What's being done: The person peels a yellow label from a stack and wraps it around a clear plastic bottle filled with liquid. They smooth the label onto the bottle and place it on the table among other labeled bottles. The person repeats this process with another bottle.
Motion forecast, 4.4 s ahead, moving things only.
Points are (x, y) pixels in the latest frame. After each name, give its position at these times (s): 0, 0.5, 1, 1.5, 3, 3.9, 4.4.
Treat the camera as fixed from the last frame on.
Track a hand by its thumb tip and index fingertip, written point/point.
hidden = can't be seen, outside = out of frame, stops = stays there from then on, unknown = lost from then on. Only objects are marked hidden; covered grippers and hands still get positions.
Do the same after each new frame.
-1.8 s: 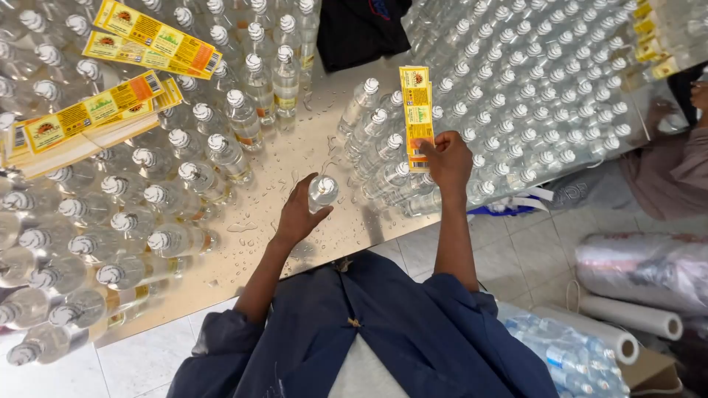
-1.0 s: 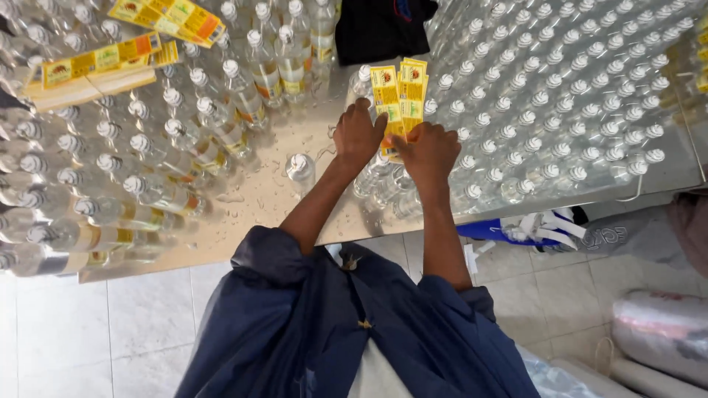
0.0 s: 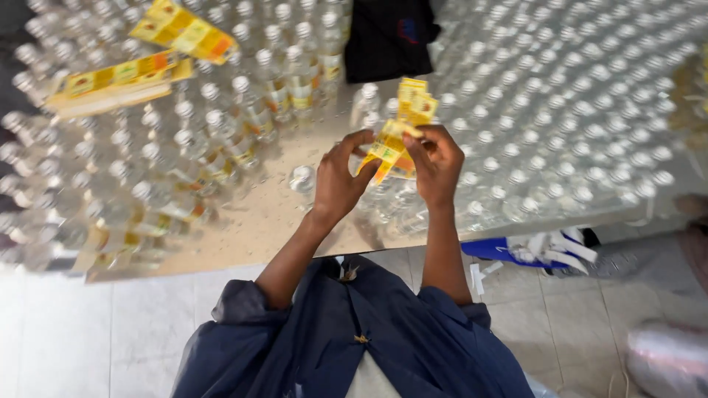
yellow bottle label: (388, 149) (278, 197) (205, 187) (217, 207) (224, 265) (237, 256) (243, 229)
left hand: (377, 161)/(373, 138) (263, 216)/(262, 216) (169, 240)/(166, 246) (197, 230)/(193, 236) (193, 223)/(210, 224) (196, 216)/(192, 219) (230, 236)/(219, 211)
right hand: (404, 138)/(412, 135) (296, 221)/(303, 224) (233, 255)/(238, 260) (242, 232)/(248, 241) (259, 214)/(268, 209) (265, 230)/(268, 224) (260, 221)/(267, 215)

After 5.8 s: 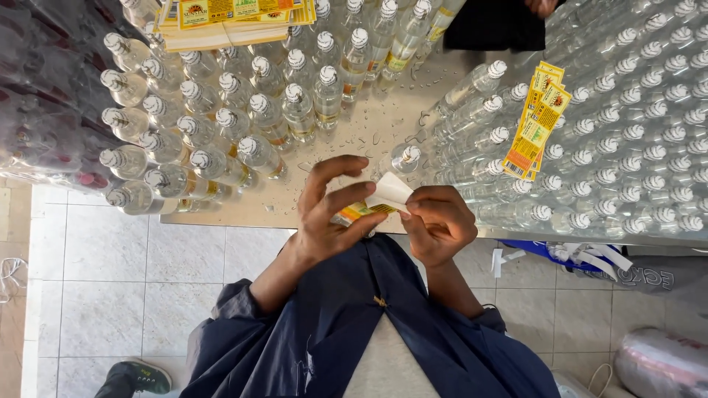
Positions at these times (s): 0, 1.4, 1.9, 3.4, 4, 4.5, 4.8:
yellow bottle label: (374, 203) (365, 205) (349, 260) (372, 212) (382, 222) stops
left hand: (385, 212)/(373, 186) (399, 216)/(399, 220) (392, 215)/(395, 222) (374, 241)/(382, 243) (367, 241)/(361, 227) (359, 225)/(357, 229) (362, 224)/(363, 226)
right hand: (405, 203)/(413, 208) (395, 215)/(403, 209) (392, 230)/(415, 223) (409, 195)/(415, 181) (400, 235)/(408, 238) (393, 237)/(391, 246) (396, 235)/(387, 245)

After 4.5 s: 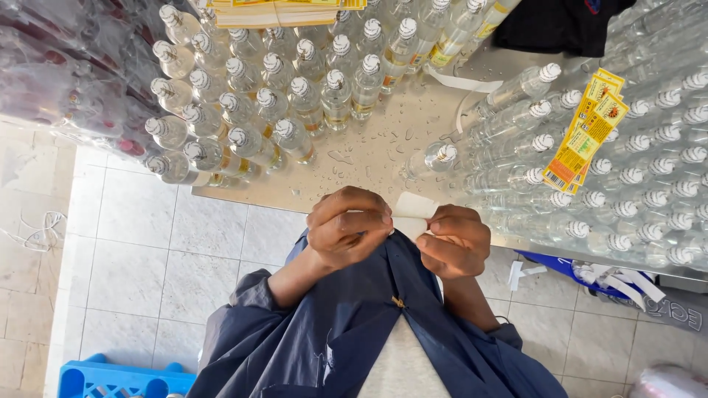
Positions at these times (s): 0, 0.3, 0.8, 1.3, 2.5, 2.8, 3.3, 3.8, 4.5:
yellow bottle label: (412, 214) (412, 215) (414, 216) (389, 245) (402, 253) (404, 256) (396, 269) (404, 256) (409, 253)
white label backing strip: hidden (418, 214) (419, 214) (425, 209) (428, 223) (428, 229) (432, 238) (435, 239) (430, 227)
left hand: (392, 218)/(390, 222) (396, 218)/(396, 220) (401, 208)/(399, 219) (415, 209)/(416, 213) (412, 233)/(416, 215) (411, 245)/(414, 225) (422, 250)/(431, 250) (410, 248)/(421, 253) (400, 243)/(417, 244)
right hand: (421, 235)/(419, 244) (425, 233)/(414, 242) (421, 249)/(409, 241) (428, 238)/(417, 234) (438, 244)/(429, 246) (437, 242)/(431, 247) (433, 245)/(435, 251) (431, 242)/(438, 253) (434, 236)/(442, 240)

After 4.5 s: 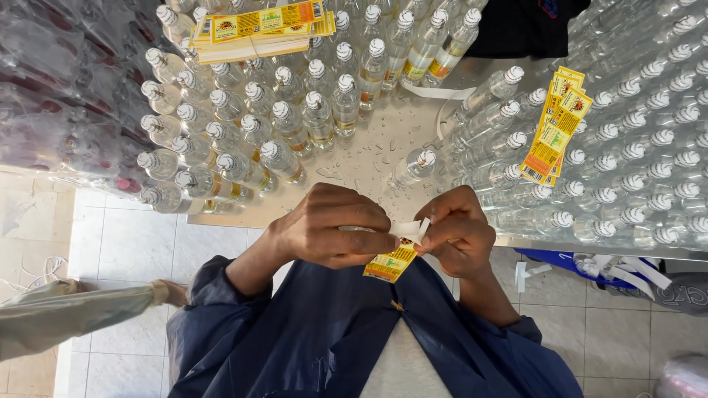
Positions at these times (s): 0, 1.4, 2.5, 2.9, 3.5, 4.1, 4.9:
yellow bottle label: (393, 258) (390, 233) (392, 265) (400, 257) (413, 243) (431, 267) (441, 250)
white label backing strip: (409, 231) (397, 231) (392, 267) (408, 268) (423, 231) (473, 222) (478, 250)
left hand: (379, 247)/(396, 248) (356, 241)/(392, 197) (401, 250)/(417, 231) (398, 229)/(395, 226) (370, 222)/(386, 199) (393, 231)/(413, 197) (403, 223)/(412, 220)
right hand: (417, 240)/(425, 243) (417, 232)/(425, 229) (415, 258)/(418, 260) (429, 277)/(437, 278) (460, 220)/(474, 219) (498, 220)/(510, 206) (533, 251)/(547, 245)

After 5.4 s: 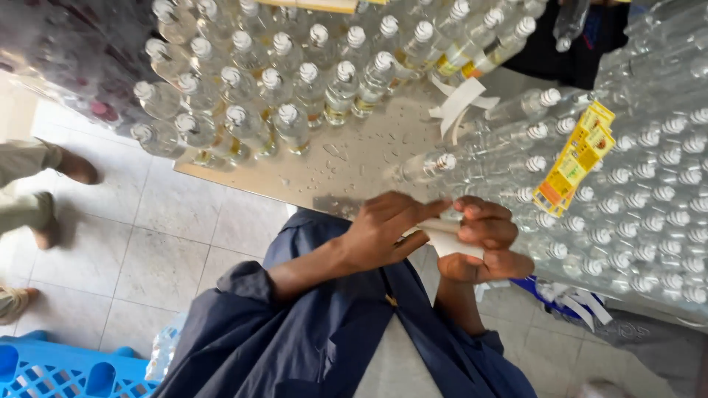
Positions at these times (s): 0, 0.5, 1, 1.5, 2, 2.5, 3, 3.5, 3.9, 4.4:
clear plastic bottle with white cap: (426, 167) (426, 167) (448, 154) (402, 191) (396, 177) (399, 176) (400, 175) (403, 174) (404, 174) (414, 167)
yellow bottle label: (434, 234) (431, 266) (478, 269) (414, 229) (400, 227) (402, 223) (400, 223) (403, 220) stops
white label backing strip: (451, 242) (432, 274) hidden hidden hidden hidden hidden hidden (425, 207) hidden
left hand: (432, 231)/(445, 203) (437, 250)/(452, 237) (446, 185)/(450, 151) (398, 198)/(395, 169) (379, 180)/(383, 152) (383, 179)/(387, 151) (388, 179)/(390, 150) (391, 180)/(391, 150) (387, 175)/(393, 148) (371, 162)/(400, 144)
right hand: (478, 266)/(489, 263) (422, 258)/(428, 249) (492, 267)/(478, 261) (416, 222)/(422, 233) (402, 227)/(401, 224) (403, 223)/(401, 221) (400, 227)/(414, 225) (400, 223)/(414, 223) (401, 219)/(413, 202) (360, 222)/(377, 188)

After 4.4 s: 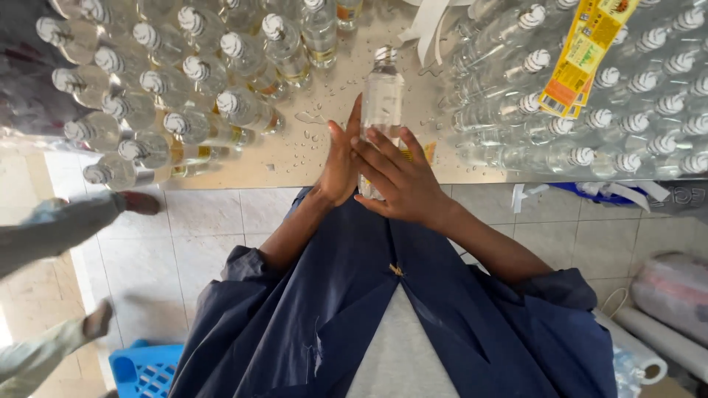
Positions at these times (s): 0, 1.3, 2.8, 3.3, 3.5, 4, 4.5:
clear plastic bottle with white cap: (382, 116) (262, 157) (317, 167) (336, 141) (296, 93) (284, 92) (284, 92)
yellow bottle label: (382, 177) (324, 159) (357, 171) (332, 142) (323, 132) (301, 107) (301, 107)
white label backing strip: hidden (417, 120) (410, 125) (410, 125) (410, 125) (394, 119) (406, 17)
bunch of white paper strips: (429, 22) (429, 22) (429, 22) (429, 22) (429, 22) (429, 22) outside
left hand: (330, 128)/(363, 92) (290, 149)/(251, 121) (323, 143)/(314, 129) (353, 136)/(361, 118) (306, 132)/(319, 118) (386, 147)/(398, 147) (377, 167)/(386, 168)
right hand: (345, 193)/(349, 152) (435, 116)/(435, 111) (396, 190)/(392, 205) (336, 148)/(344, 119) (299, 90)/(302, 68) (394, 132)/(411, 115) (405, 11)/(412, 4)

